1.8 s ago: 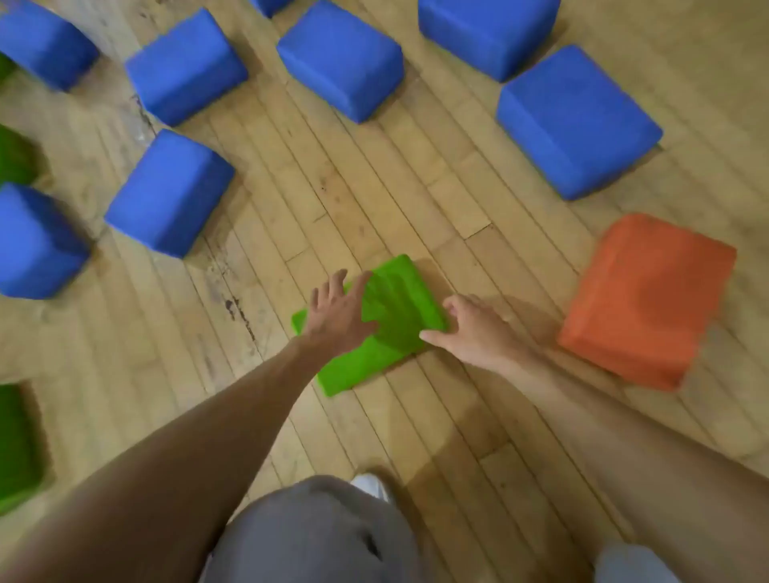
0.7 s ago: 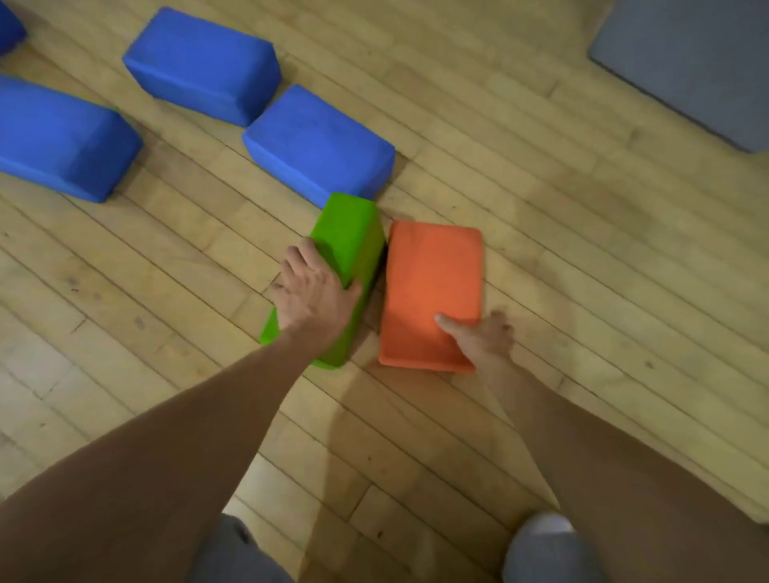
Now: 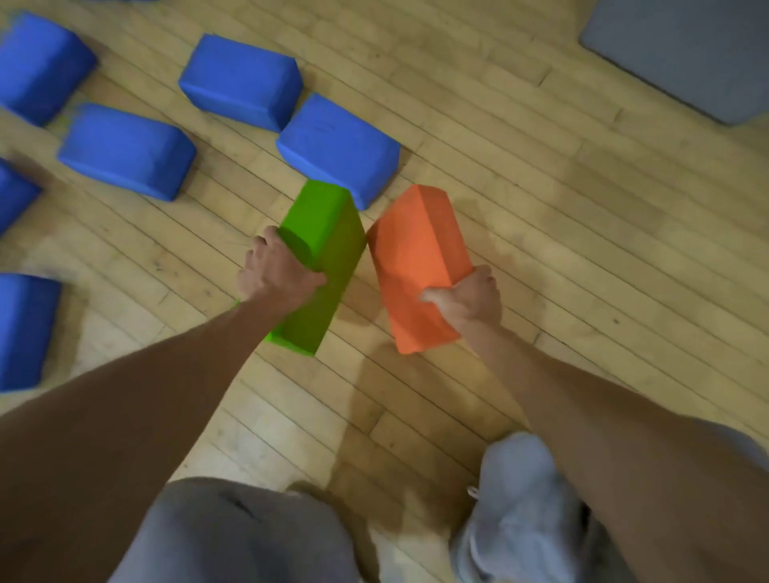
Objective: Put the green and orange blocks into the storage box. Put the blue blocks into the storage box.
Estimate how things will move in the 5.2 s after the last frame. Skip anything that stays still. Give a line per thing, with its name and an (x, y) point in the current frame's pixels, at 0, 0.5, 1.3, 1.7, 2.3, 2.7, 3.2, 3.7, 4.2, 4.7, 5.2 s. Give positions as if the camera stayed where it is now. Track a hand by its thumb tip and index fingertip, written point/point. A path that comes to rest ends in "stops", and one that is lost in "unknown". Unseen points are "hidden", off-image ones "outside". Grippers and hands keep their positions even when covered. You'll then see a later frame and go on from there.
green foam block: (315, 264) hidden hidden hidden outside outside outside outside stops
orange foam block: (421, 267) hidden hidden hidden outside outside outside outside stops

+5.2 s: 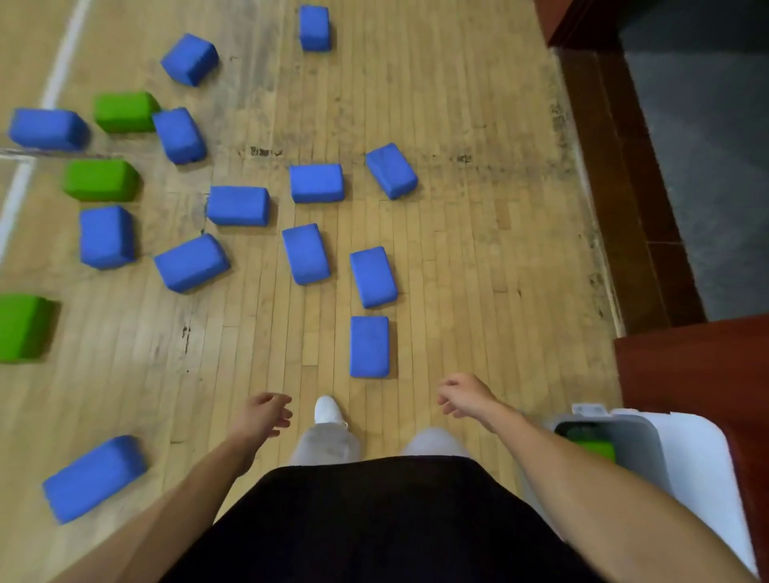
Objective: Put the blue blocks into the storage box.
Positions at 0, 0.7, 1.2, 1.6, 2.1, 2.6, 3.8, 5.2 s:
blue foam block: (370, 346) (370, 346) (369, 349) (354, 337) (344, 327) (347, 336) (532, 389) (603, 511)
blue foam block: (374, 276) (374, 276) (374, 276) (374, 276) (374, 278) (383, 293) (652, 427) (630, 560)
left hand: (281, 398)/(290, 402) (363, 328)/(363, 326) (368, 330)/(352, 321) (357, 316)/(338, 312) (349, 326)/(348, 293) (357, 330)/(345, 312) (569, 388)/(532, 341) (630, 531)/(619, 497)
right hand: (440, 391)/(436, 394) (390, 319)/(391, 312) (374, 327)/(385, 315) (380, 297)/(386, 302) (376, 292)/(390, 294) (387, 308)/(407, 292) (635, 477)/(686, 459) (605, 547)/(622, 581)

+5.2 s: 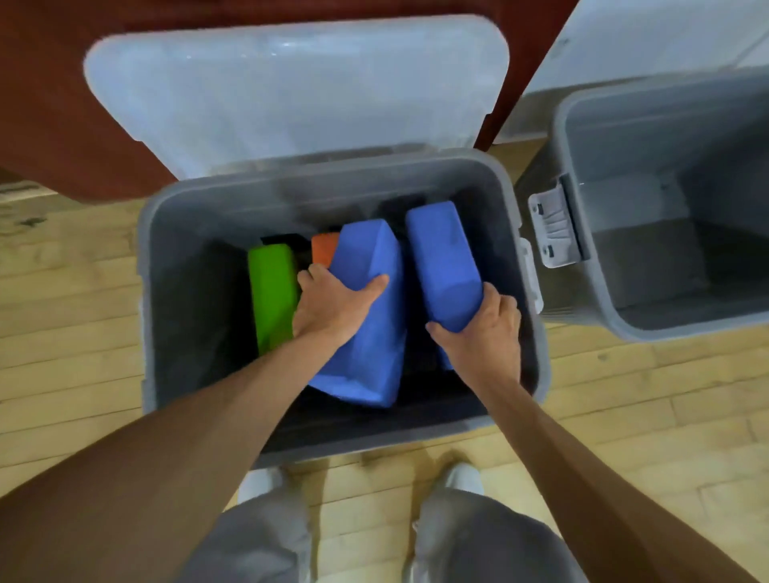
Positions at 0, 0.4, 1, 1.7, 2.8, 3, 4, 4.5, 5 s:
blue foam block: (364, 313) (382, 312) stops
blue foam block: (445, 274) (428, 293) stops
left hand: (386, 274)/(330, 274) (367, 305)/(369, 301) unknown
right hand: (429, 324)/(485, 287) (443, 336)/(445, 321) unknown

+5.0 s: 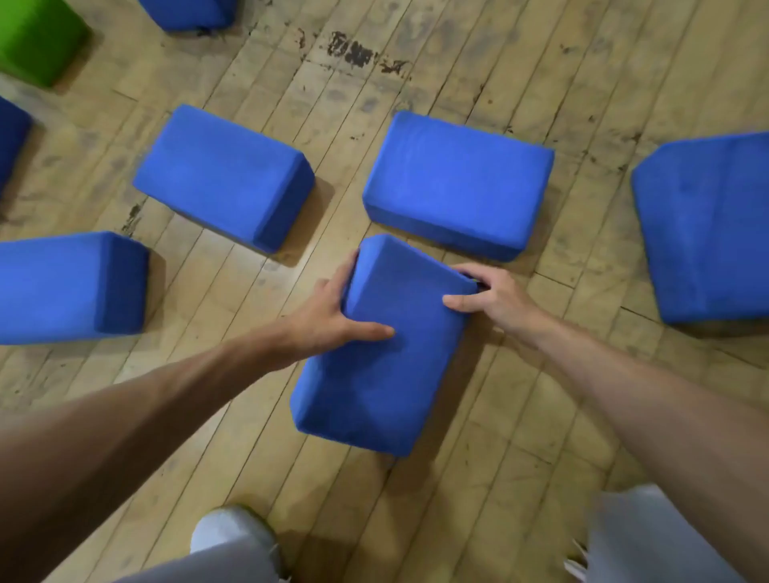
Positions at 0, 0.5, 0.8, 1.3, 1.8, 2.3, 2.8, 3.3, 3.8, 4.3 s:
blue foam block: (384, 343) (566, 279) (544, 270) (539, 271) (473, 266) hidden hidden hidden hidden hidden
creased blue foam block: (706, 228) (706, 228) (737, 205) (704, 162) (674, 143) hidden hidden hidden hidden hidden
left hand: (402, 329)/(375, 251) (610, 287)/(645, 189) (579, 247)/(585, 164) (583, 245)/(582, 164) (530, 202)/(462, 189) unknown
right hand: (441, 304)/(436, 280) (678, 330)/(659, 333) outside/(718, 276) (675, 208)/(692, 226) (734, 166)/(698, 198) unknown

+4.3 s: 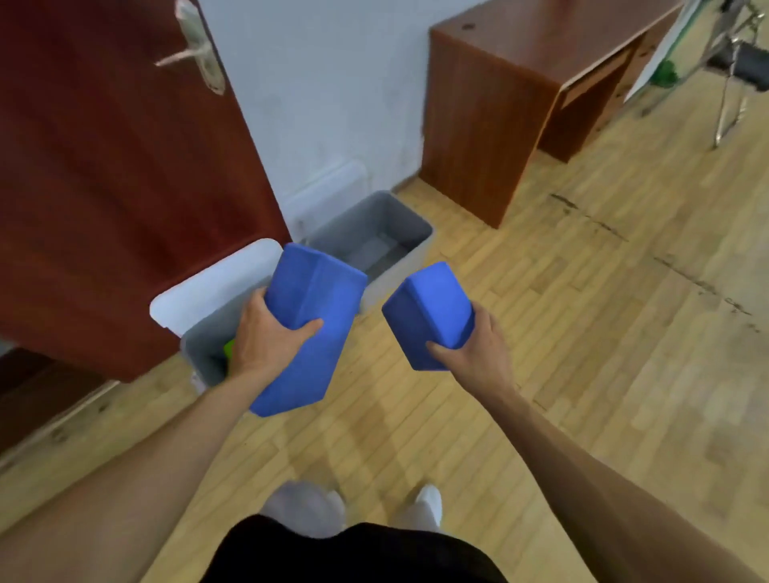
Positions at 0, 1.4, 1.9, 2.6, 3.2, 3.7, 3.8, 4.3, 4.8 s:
blue foam block: (306, 329) (235, 331) (221, 353) (221, 353) (221, 353) hidden hidden hidden hidden
creased blue foam block: (429, 315) (299, 297) (296, 312) (296, 312) (296, 312) hidden hidden hidden hidden
left hand: (320, 319)/(275, 293) (212, 321)/(216, 336) (232, 338)/(236, 338) (158, 407)/(168, 408) outside outside outside outside outside
right hand: (429, 344)/(467, 303) (292, 288)/(299, 298) (286, 322)/(289, 327) (230, 325)/(242, 330) (204, 477)/(214, 470) outside outside outside outside

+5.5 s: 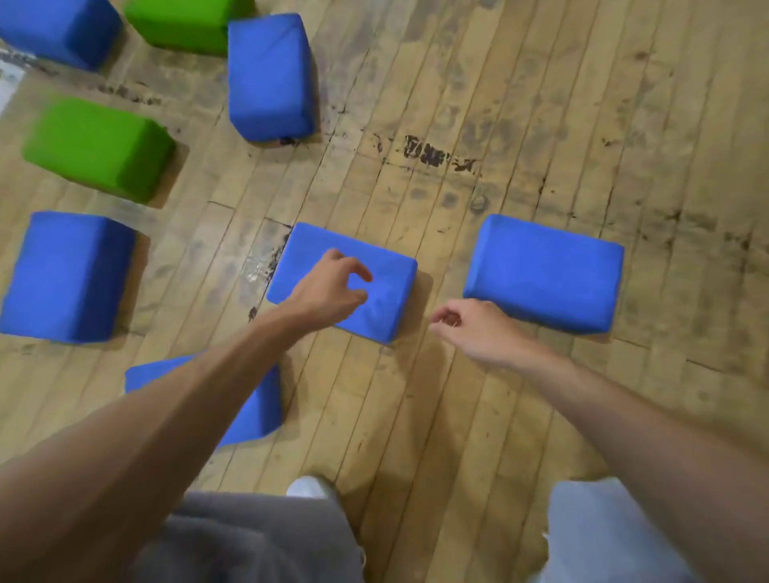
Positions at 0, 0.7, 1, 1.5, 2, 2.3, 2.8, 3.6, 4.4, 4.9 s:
blue foam block: (344, 281) (361, 284) (375, 295) (395, 297) (397, 285) (397, 284) (6, 403) hidden hidden hidden
blue foam block: (544, 273) (544, 273) (544, 273) (544, 279) (548, 211) (473, 205) (431, 66) hidden hidden hidden
left hand: (359, 296)/(369, 283) (403, 275)/(397, 226) (419, 273)/(404, 219) (449, 264)/(410, 233) (428, 288)/(398, 210) (408, 293)/(394, 247) (46, 346)/outside unknown
right hand: (427, 326)/(430, 326) (413, 296)/(422, 258) (433, 298)/(437, 279) (539, 304)/(532, 328) (522, 255)/(584, 243) (489, 275)/(531, 219) (534, 155)/outside unknown

